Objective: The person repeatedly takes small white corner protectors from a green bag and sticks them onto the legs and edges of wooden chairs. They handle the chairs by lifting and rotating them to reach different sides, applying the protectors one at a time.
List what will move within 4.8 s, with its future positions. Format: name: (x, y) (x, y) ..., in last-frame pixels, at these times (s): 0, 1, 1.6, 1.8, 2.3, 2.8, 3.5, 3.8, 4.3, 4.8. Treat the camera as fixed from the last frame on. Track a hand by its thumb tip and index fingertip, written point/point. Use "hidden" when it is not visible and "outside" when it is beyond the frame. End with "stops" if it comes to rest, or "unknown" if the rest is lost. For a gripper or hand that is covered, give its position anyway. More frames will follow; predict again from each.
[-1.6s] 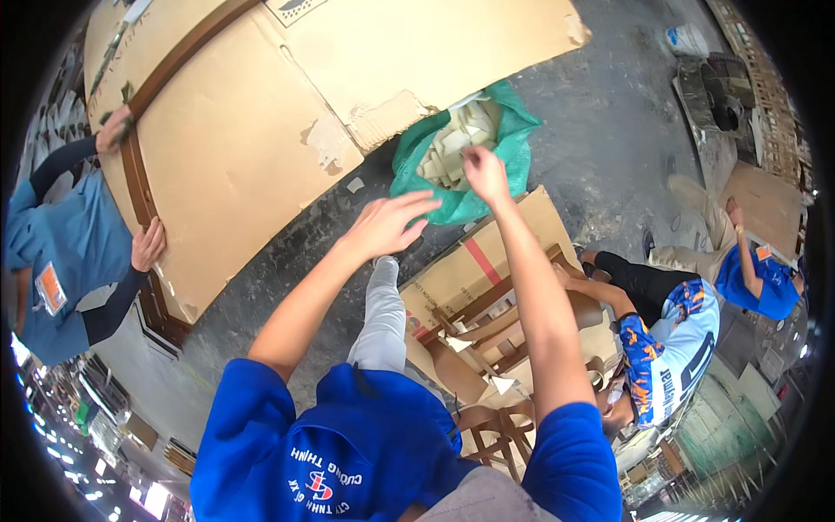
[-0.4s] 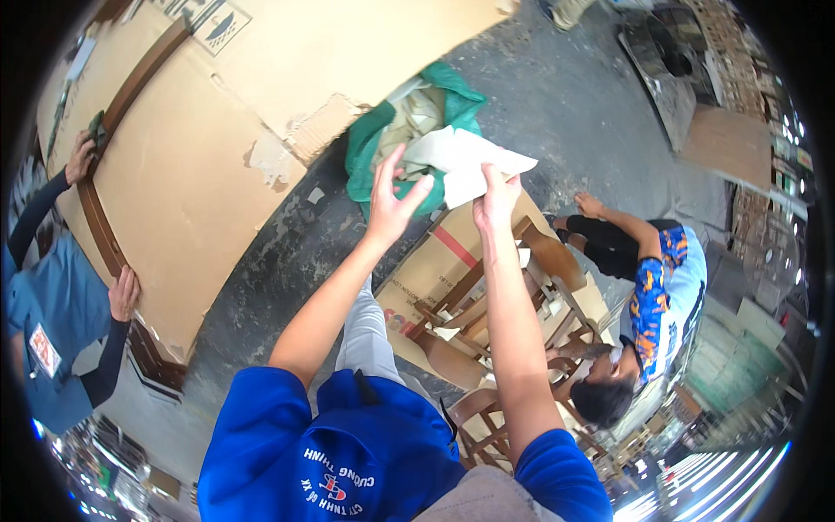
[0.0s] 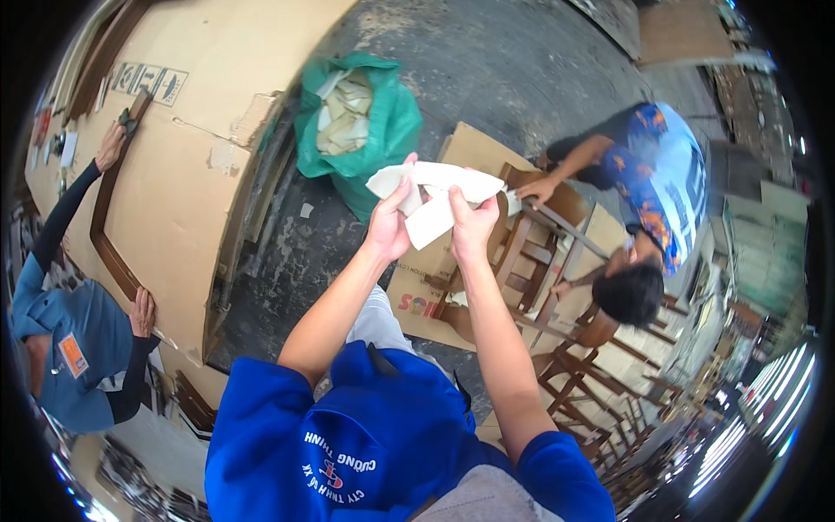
bunch of white foam protectors: (434, 196) (491, 342) (470, 320) (462, 316) (457, 302) (455, 301) (452, 290) (452, 289) (455, 291) (445, 256)
white foam strip: hidden hidden hidden hidden (465, 319) (460, 319) (466, 303) (474, 298) stops
long white foam piece: hidden hidden hidden hidden hidden hidden hidden hidden (474, 288) (518, 200)
left hand: (404, 177)/(409, 156) (494, 345)/(495, 314) (472, 319)/(467, 304) (466, 316)/(465, 310) (459, 301)/(460, 288) (453, 300)/(456, 288) (447, 291)/(448, 290) (446, 291)/(446, 291) (465, 294)/(462, 285) (452, 259)/(444, 248)
right hand: (456, 188)/(469, 173) (485, 370)/(508, 353) (475, 338)/(476, 328) (473, 335)/(470, 324) (473, 320)/(467, 307) (474, 322)/(469, 314) (482, 308)/(484, 301) (481, 293)/(488, 285) (478, 284)/(491, 278) (523, 205)/(525, 211)

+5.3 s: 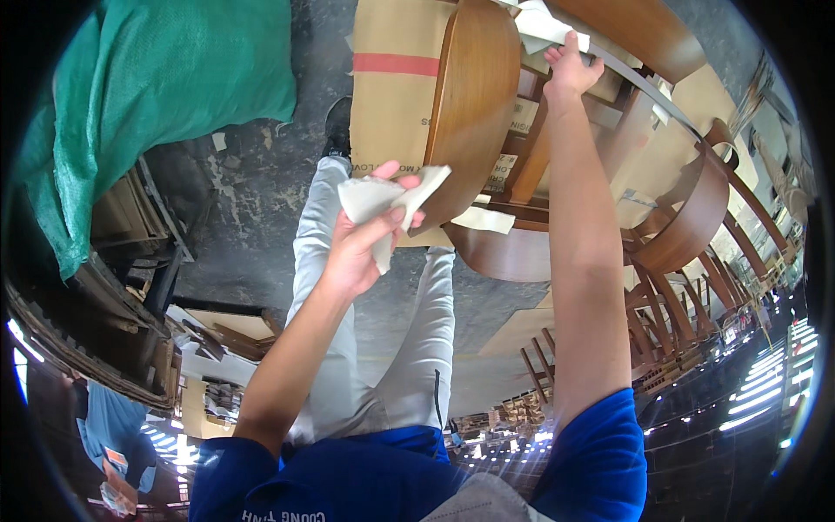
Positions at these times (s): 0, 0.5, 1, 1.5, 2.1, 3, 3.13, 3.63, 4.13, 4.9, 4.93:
bunch of white foam protectors: (382, 204) (458, 219) (561, 196) (653, 95) (662, 103) (675, 116) stops
small white foam piece: hidden (512, 217) (601, 236) stops
left hand: (400, 212)/(393, 165) (475, 224)/(472, 180) (545, 196)/(537, 178) (658, 105)/(656, 78) (673, 81)/(672, 68) (456, 254)/(456, 243) (367, 249)/(356, 240) (150, 287)/(173, 290) (296, 328)/(295, 322) (181, 320)/(189, 309) (188, 318)/(197, 311)
right hand: (567, 36)/(597, 62) (504, 210)/(500, 206) (594, 230)/(593, 229) (589, 250)/(587, 247) (472, 332)/(473, 329) (494, 313)/(492, 307) (530, 295)/(526, 289) (494, 202)/(496, 161) (442, 348)/(446, 331) (331, 372)/(330, 351) (329, 369)/(328, 347)

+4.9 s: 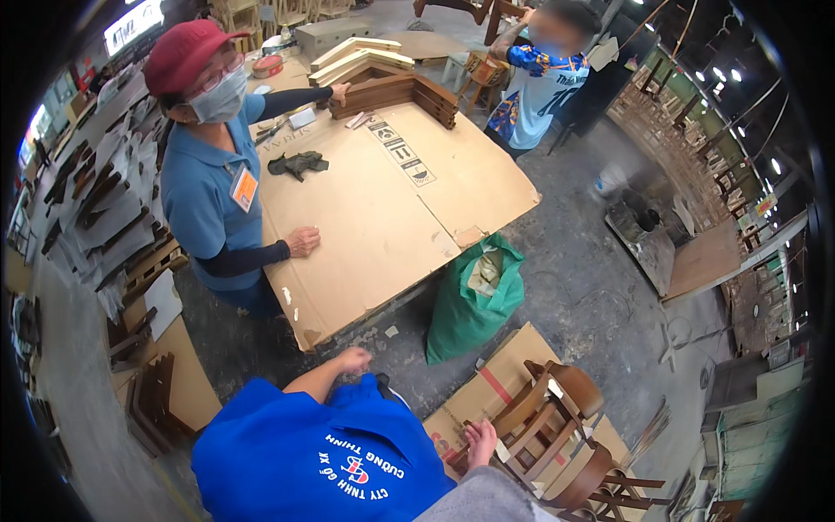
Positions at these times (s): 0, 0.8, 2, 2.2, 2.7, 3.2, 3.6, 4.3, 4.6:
left hand: (371, 358)/(370, 363) (355, 375)/(357, 376) (356, 369)/(358, 369) (358, 366)/(360, 365) (341, 362)/(341, 365) (353, 360)/(354, 360) (338, 360)/(341, 360) (327, 400)/(329, 404) (346, 456)/(345, 463)
right hand: (483, 427)/(481, 423) (466, 451)/(460, 450) (459, 454)/(456, 452) (449, 463)/(446, 462) (435, 470)/(432, 469) (440, 467)/(437, 466) (440, 457)/(436, 457) (483, 288)/(483, 290) (478, 276)/(482, 266)

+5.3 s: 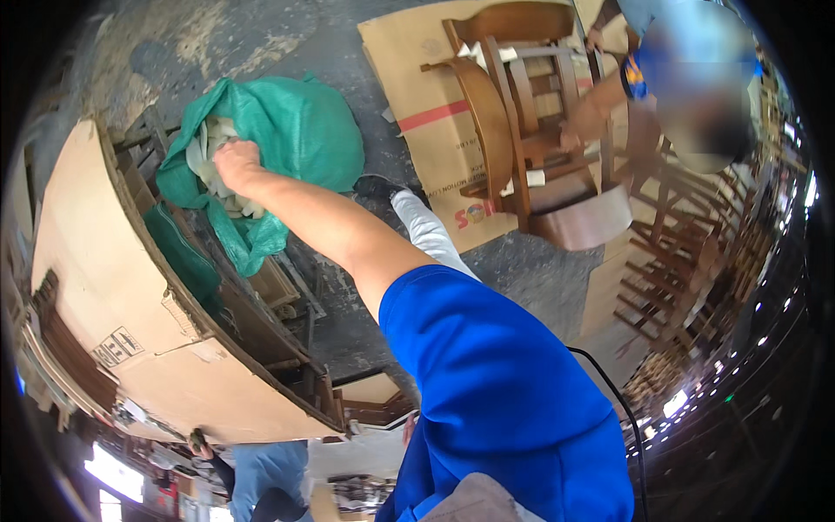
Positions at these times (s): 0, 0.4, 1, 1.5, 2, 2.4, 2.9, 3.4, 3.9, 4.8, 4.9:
stack of white foam protectors: hidden (278, 167) (437, 382) (544, 338) (375, 352) (422, 352) (437, 332) (537, 271) (519, 225) (495, 192) (487, 180)
white foam strip: hidden hidden hidden hidden hidden hidden hidden hidden hidden (518, 195) (516, 171)
left hand: (397, 421)/(402, 419) (368, 405)/(367, 398) (431, 401)/(436, 363) (551, 337)/(549, 320) (385, 339)/(377, 338) (430, 344)/(419, 340) (449, 323)/(437, 317) (548, 279)/(539, 259) (529, 226)/(514, 210) (508, 198)/(502, 190) (503, 185)/(499, 180)
right hand: (228, 164)/(225, 160) (292, 196)/(301, 165) (449, 387)/(435, 368) (554, 323)/(549, 307) (580, 233)/(570, 234) (573, 217)/(567, 219) (573, 218)/(566, 222) (552, 265)/(542, 253) (531, 222)/(528, 213) (522, 188)/(516, 182) (524, 162)/(521, 157)

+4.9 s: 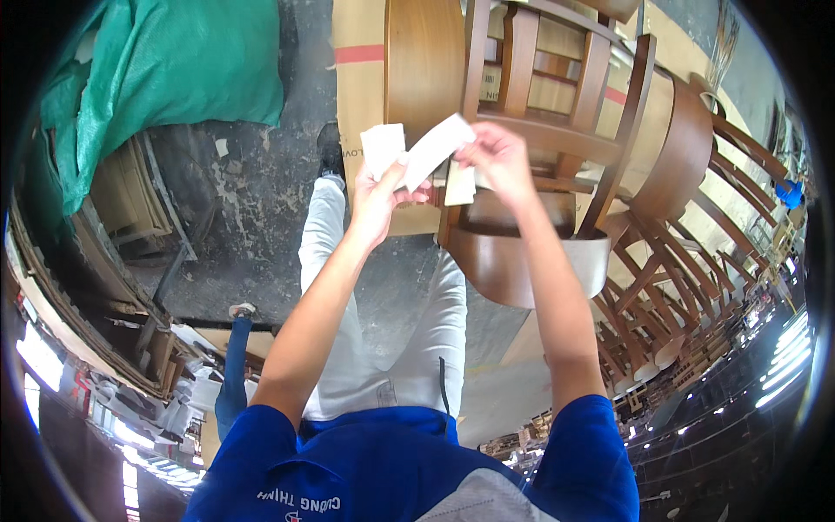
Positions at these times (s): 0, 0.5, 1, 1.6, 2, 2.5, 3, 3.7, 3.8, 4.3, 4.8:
stack of white foam protectors: (384, 150) (332, 176) (357, 152) (377, 132) (375, 121) (517, 89) hidden hidden hidden (641, 64) (641, 64)
white foam strip: (436, 149) outside outside outside outside stops
small white foam piece: hidden hidden hidden hidden hidden (542, 140) (611, 210) (601, 208) (604, 210) stops
left hand: (405, 165)/(408, 157) (334, 173)/(351, 171) (354, 147)/(375, 136) (374, 120)/(395, 113) (373, 112)/(389, 99) (527, 92)/(519, 95) (634, 41)/(635, 33) (632, 20)/(629, 22) (635, 21)/(630, 23) (545, 136)/(540, 125) (261, 202)/(252, 187)
right hand: (463, 142)/(463, 133) outside/(511, 2) outside/(501, 14) outside outside (549, 150)/(555, 138) (612, 203)/(611, 194) (606, 204)/(608, 199) (609, 203)/(611, 199) (613, 208)/(620, 202) (578, 277)/(579, 274)

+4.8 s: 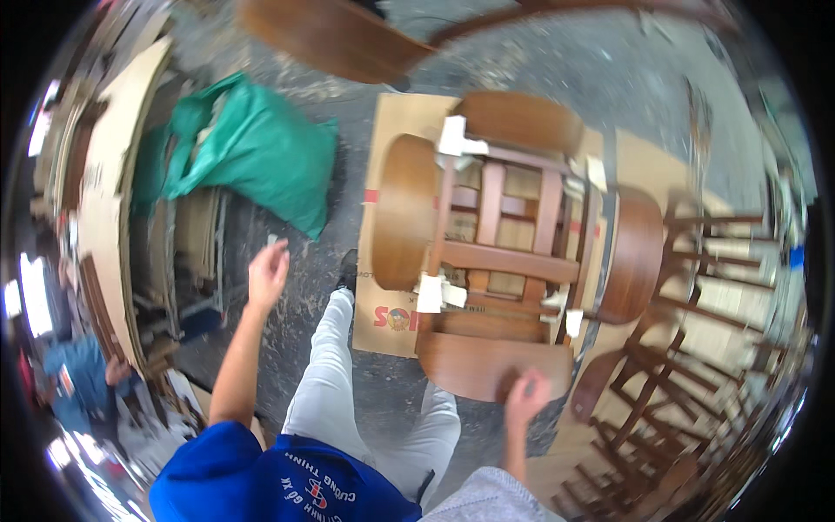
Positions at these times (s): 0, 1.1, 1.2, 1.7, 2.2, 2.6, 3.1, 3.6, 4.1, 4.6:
bunch of white foam sheets: hidden hidden hidden (190, 127) (242, 214) (221, 122) (225, 127) (282, 245) (402, 315) (409, 317)
left hand: (287, 254)/(285, 243) (239, 117)/(235, 99) (235, 115)/(233, 99) (183, 128)/(182, 126) (230, 207)/(228, 180) (213, 115)/(216, 119) (224, 124)/(220, 132) (275, 238)/(272, 219) (402, 312)/(404, 302) (412, 313)/(420, 283)
right hand: (528, 375)/(529, 371) (321, 315)/(324, 313) (317, 312)/(319, 311) (304, 303)/(305, 304) (301, 265)/(304, 261) (362, 305)/(365, 304) (305, 287)/(306, 285) (339, 275)/(347, 261) (426, 337)/(426, 327) (434, 326)/(431, 302)

